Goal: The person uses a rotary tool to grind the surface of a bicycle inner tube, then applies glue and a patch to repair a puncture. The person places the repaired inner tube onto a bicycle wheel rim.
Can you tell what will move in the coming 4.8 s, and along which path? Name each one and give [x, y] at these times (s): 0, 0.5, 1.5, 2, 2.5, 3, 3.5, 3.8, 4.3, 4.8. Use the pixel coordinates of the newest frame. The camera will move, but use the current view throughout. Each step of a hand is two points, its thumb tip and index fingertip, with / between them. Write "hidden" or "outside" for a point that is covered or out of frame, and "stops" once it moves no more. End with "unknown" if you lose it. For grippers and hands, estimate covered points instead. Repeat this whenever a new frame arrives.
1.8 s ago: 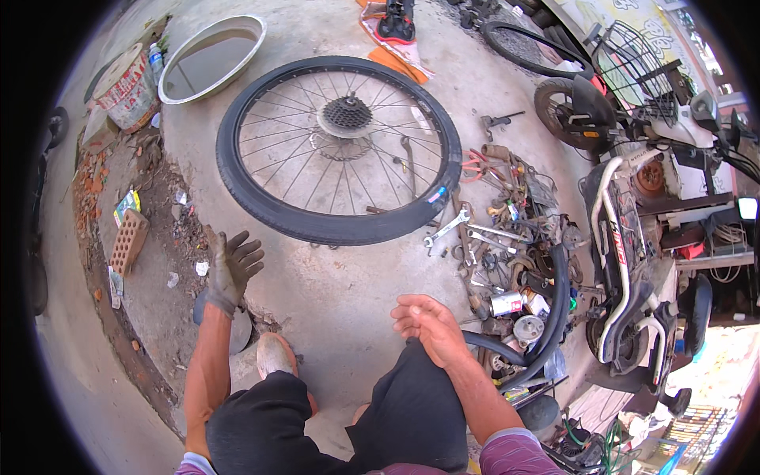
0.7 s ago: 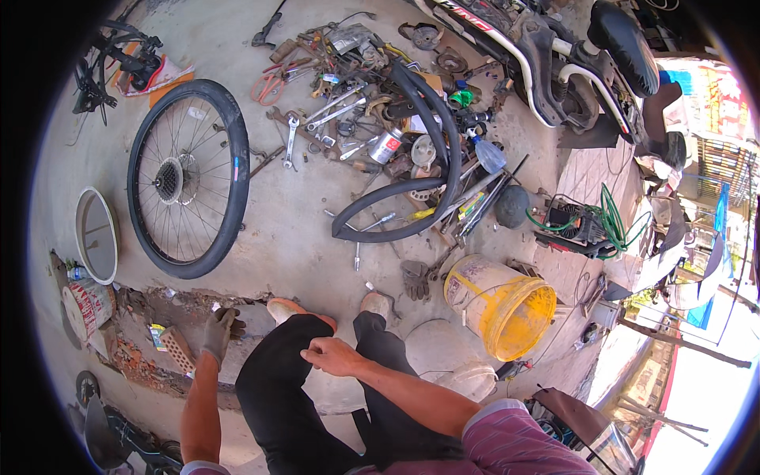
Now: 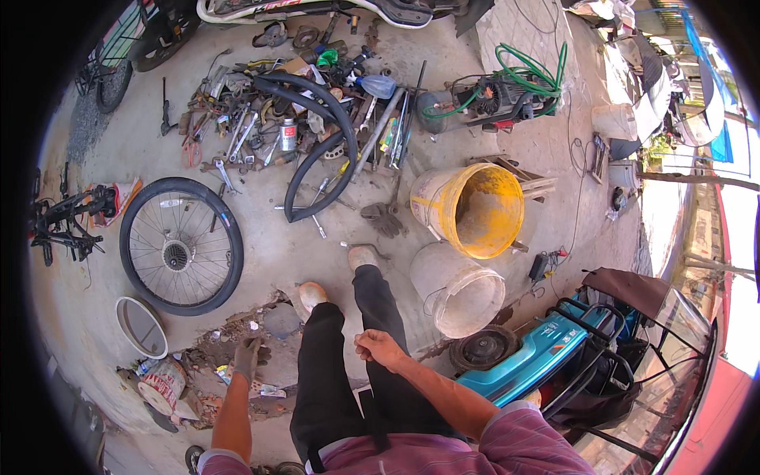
white plastic bucket: [458, 291] [458, 291] [456, 294] [376, 304] [315, 288] [331, 296] [331, 296] [331, 296] hidden hidden
left hand: [257, 338]/[262, 342] [244, 331]/[244, 332] [430, 305]/[419, 301] [333, 322]/[327, 315] [280, 313]/[282, 318] [280, 341]/[284, 343] [466, 358]/[459, 347] [506, 380]/[498, 370] [507, 299]/[500, 297] [528, 261]/[520, 260]
right hand: [355, 337]/[357, 346] [359, 360]/[356, 368] [426, 399]/[422, 403] [418, 394]/[414, 399] [411, 402]/[407, 406] [410, 394]/[406, 397] [437, 391]/[431, 388] [469, 386]/[469, 371] [580, 377]/[584, 376] [550, 384]/[540, 389]

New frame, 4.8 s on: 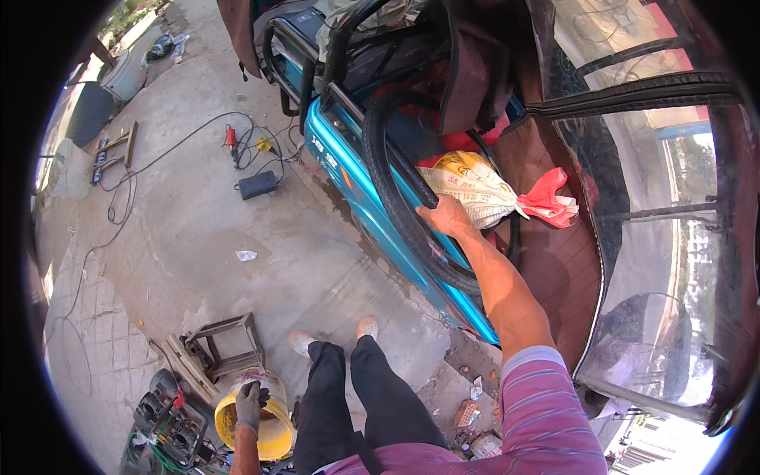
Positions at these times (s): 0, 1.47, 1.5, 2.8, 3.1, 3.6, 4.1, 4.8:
left hand: [256, 384]/[260, 382] [300, 352]/[301, 356] [298, 352]/[300, 355] [297, 347]/[301, 351] [298, 348]/[302, 350] [300, 345]/[304, 347] [294, 352]/[297, 355] [233, 304]/[239, 307]

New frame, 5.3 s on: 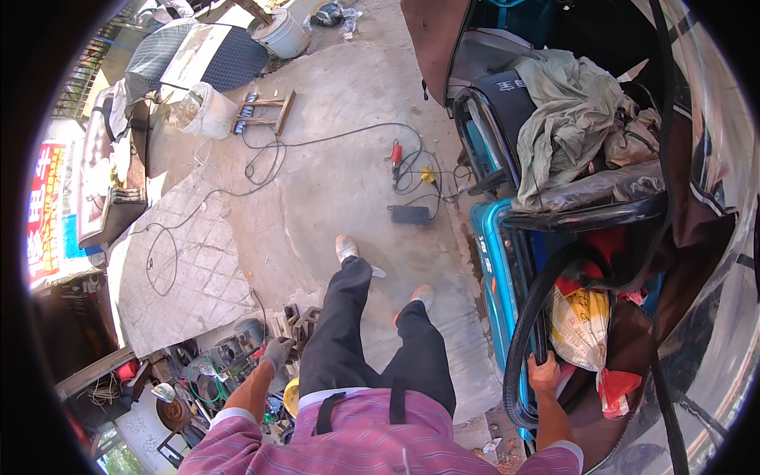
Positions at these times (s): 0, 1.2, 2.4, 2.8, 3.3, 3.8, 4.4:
left hand: [292, 339]/[295, 341] [325, 176]/[320, 180] [363, 160]/[361, 160] [340, 194]/[339, 192] [352, 211]/[352, 206] [316, 261]/[317, 253] [310, 308]/[312, 297]
right hand: [533, 355]/[545, 355] [338, 311]/[343, 308] [263, 233]/[261, 227] [250, 258]/[251, 251] [222, 325]/[225, 319] [223, 356]/[225, 353] [224, 356]/[223, 353]

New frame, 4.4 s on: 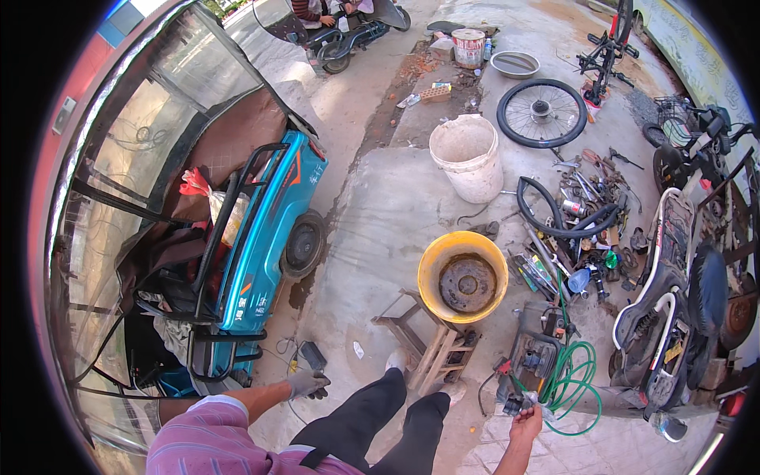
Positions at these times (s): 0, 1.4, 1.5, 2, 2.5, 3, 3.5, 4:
clear plastic bag tie: [531, 401] [539, 414] [537, 414] [531, 407] [532, 410] [544, 411] [549, 410] [535, 398]
left hand: [328, 381]/[328, 385] [339, 374]/[341, 377] [350, 372]/[352, 374] [424, 379]/[424, 382] [512, 402]/[512, 400] [529, 405]/[527, 395] [525, 409]/[520, 404] [475, 408]/[467, 408]
right hand: [540, 403]/[534, 408] [522, 421]/[513, 426] [529, 422]/[518, 426] [528, 411]/[518, 417] [508, 415]/[504, 419] [507, 421]/[512, 421] [536, 416]/[542, 411] [528, 403]/[525, 408]

